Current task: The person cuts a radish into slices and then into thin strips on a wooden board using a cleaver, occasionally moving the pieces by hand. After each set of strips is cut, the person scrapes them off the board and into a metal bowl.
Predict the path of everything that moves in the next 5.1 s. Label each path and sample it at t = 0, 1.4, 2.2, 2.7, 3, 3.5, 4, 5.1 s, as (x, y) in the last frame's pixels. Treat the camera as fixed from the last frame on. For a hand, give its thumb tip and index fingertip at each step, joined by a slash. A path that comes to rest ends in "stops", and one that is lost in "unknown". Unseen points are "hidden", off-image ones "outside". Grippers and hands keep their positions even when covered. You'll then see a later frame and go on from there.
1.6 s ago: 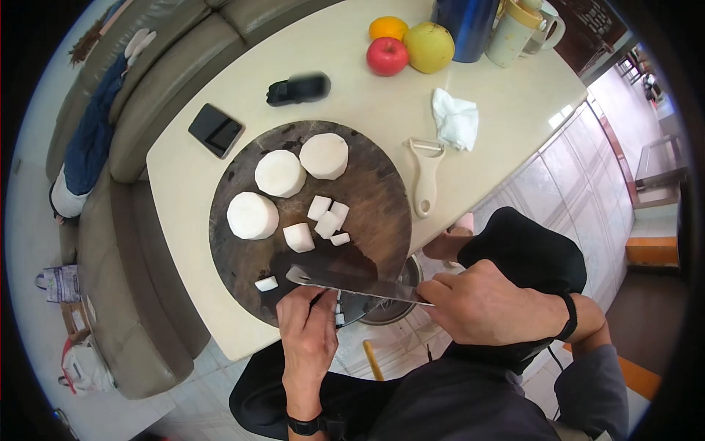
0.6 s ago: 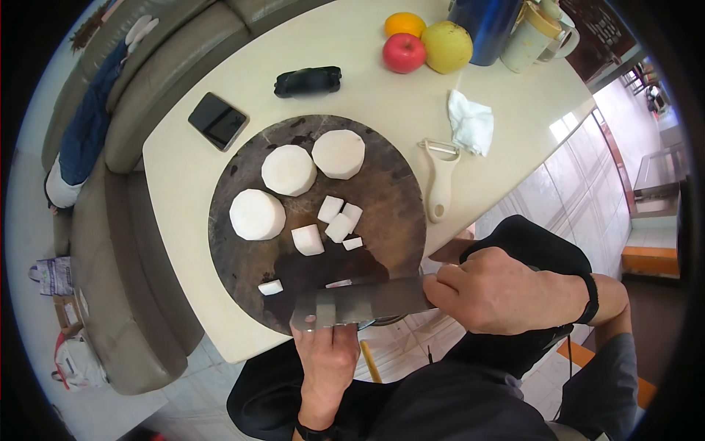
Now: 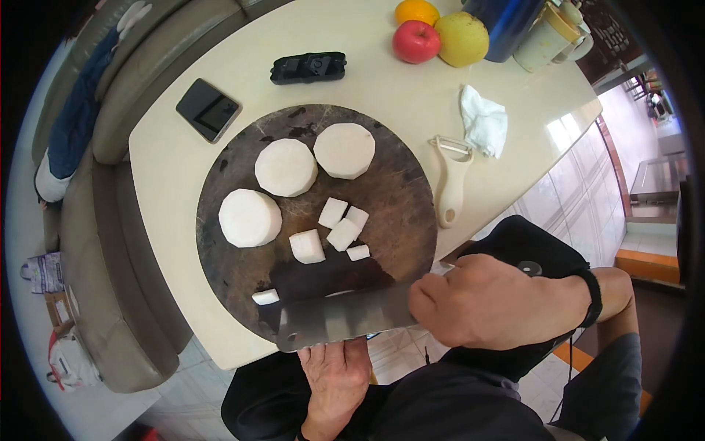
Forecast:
steel cleaver with black handle: (363, 314) (380, 310) (386, 310) (389, 310) (384, 311) (390, 309) (368, 315) (386, 337)
bunch of thin radish slices and strips: (342, 293) (348, 296) (352, 296) (353, 299) (351, 297) (352, 297) (341, 300) (350, 306)
left hand: (352, 333)/(352, 308) (352, 335)/(351, 323) (354, 334)/(353, 323) (358, 334)/(354, 320) (357, 333)/(354, 321) (358, 335)/(356, 321) (354, 338)/(353, 325) (345, 356)/(344, 339)
right hand: (448, 322)/(441, 303) (470, 312)/(468, 296) (472, 316)/(472, 302) (475, 311)/(474, 295) (470, 313)/(466, 299) (481, 308)/(474, 296) (448, 317)/(443, 306) (469, 357)/(469, 342)

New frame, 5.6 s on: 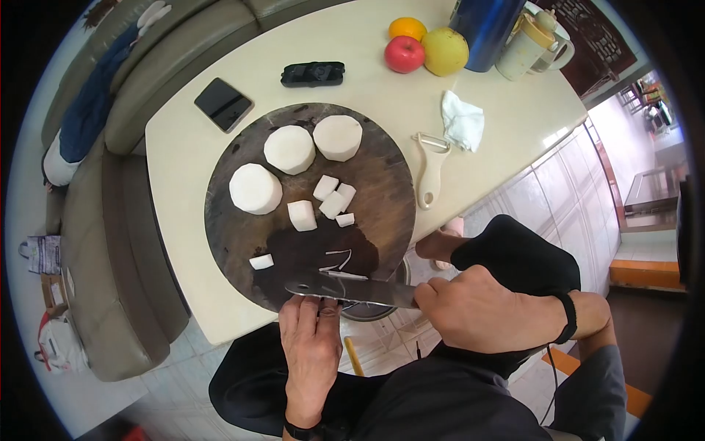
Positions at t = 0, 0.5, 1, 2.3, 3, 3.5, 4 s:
steel cleaver with black handle: (363, 290) (351, 300) (363, 301) (360, 301) (358, 305) (354, 301) (349, 311)
left hand: (331, 317)/(332, 295) (331, 318)/(332, 302) (331, 319)/(333, 300) (332, 315)/(330, 302) stops
right hand: (444, 326)/(440, 301) (422, 325)/(421, 309) (439, 327)/(435, 311) (438, 335)/(433, 312) (443, 333)/(438, 311) (428, 327)/(427, 310) (424, 335)/(417, 317)

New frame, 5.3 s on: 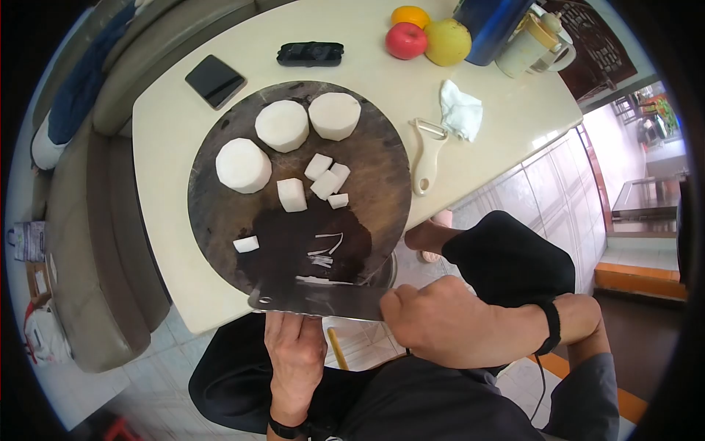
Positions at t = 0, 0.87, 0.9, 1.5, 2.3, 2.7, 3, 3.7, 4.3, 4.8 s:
steel cleaver with black handle: (334, 300) (335, 292) (337, 293) (338, 307) (332, 304) (326, 311) (328, 306) (326, 314) (326, 310) (324, 305)
left hand: (312, 316)/(316, 300) (316, 321)/(317, 303) (316, 322)/(317, 303) (316, 317)/(320, 305) (316, 322)/(320, 308) (316, 321)/(321, 306) (315, 322)/(320, 313) stops

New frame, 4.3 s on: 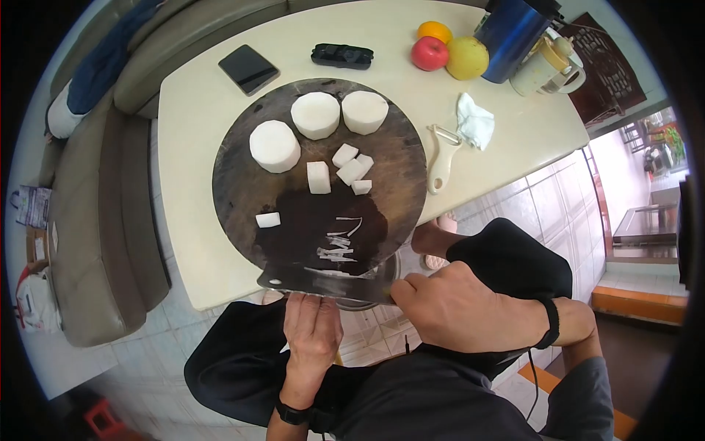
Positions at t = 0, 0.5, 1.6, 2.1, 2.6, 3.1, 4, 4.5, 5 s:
steel cleaver with black handle: (342, 287) (339, 281) (349, 281) (374, 281) (429, 253) (380, 281) (436, 330) (516, 270) (520, 265)
bunch of thin radish slices and strips: (335, 252) (337, 254) hidden hidden (339, 244) (338, 225) (364, 272) stops
left hand: (324, 301)/(330, 294) (325, 302)/(328, 292) (270, 281)/(300, 254) (302, 281)/(319, 257) (316, 303)/(319, 281) (304, 286)/(313, 269) (330, 296)/(328, 289) (351, 282)/(352, 277) (345, 280)/(343, 271)
right hand: (421, 314)/(417, 298) (417, 310)/(411, 292) (400, 321)/(420, 334) (403, 311)/(413, 326) (462, 293)/(473, 283) (428, 315)/(436, 305) (460, 361)/(467, 371) (526, 312)/(521, 327) (529, 310)/(517, 317)

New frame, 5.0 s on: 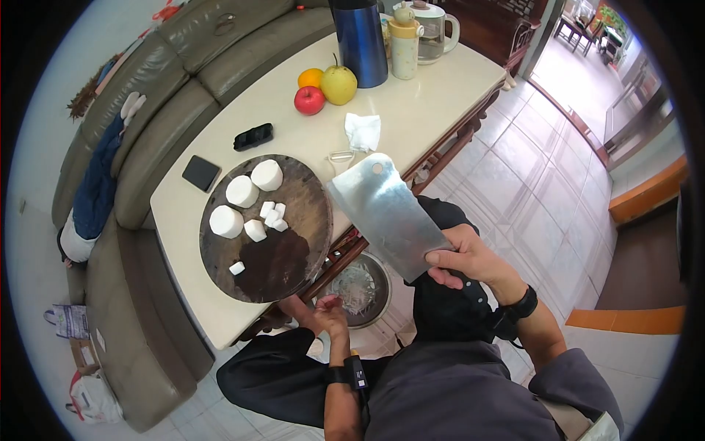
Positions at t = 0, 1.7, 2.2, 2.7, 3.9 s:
steel cleaver with black handle: (397, 224) hidden hidden hidden (374, 180)

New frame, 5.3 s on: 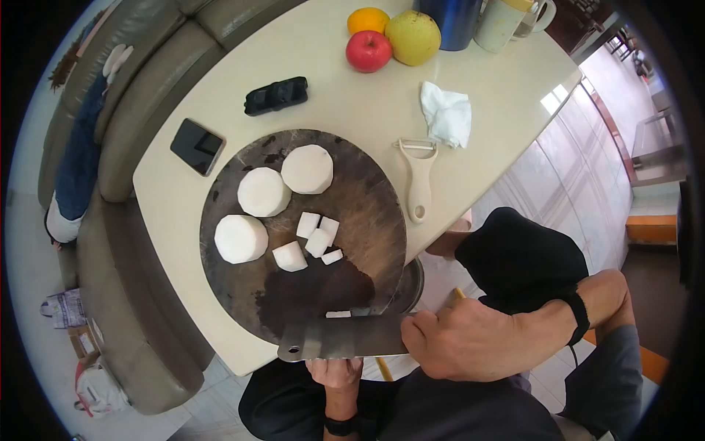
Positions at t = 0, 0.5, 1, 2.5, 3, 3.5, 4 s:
steel cleaver with black handle: (358, 336) (351, 336) (322, 329) (326, 323) (339, 337) (328, 317) (340, 338)
small white radish block: (338, 315) (339, 318) (338, 308) (343, 299) (341, 313) (342, 303) (342, 310)
right hand: (434, 349)/(434, 330) (434, 348)/(435, 333) (387, 344)/(381, 328) (402, 346)/(398, 328) (412, 351)/(414, 338) (397, 339)/(389, 322) (414, 351)/(413, 335)

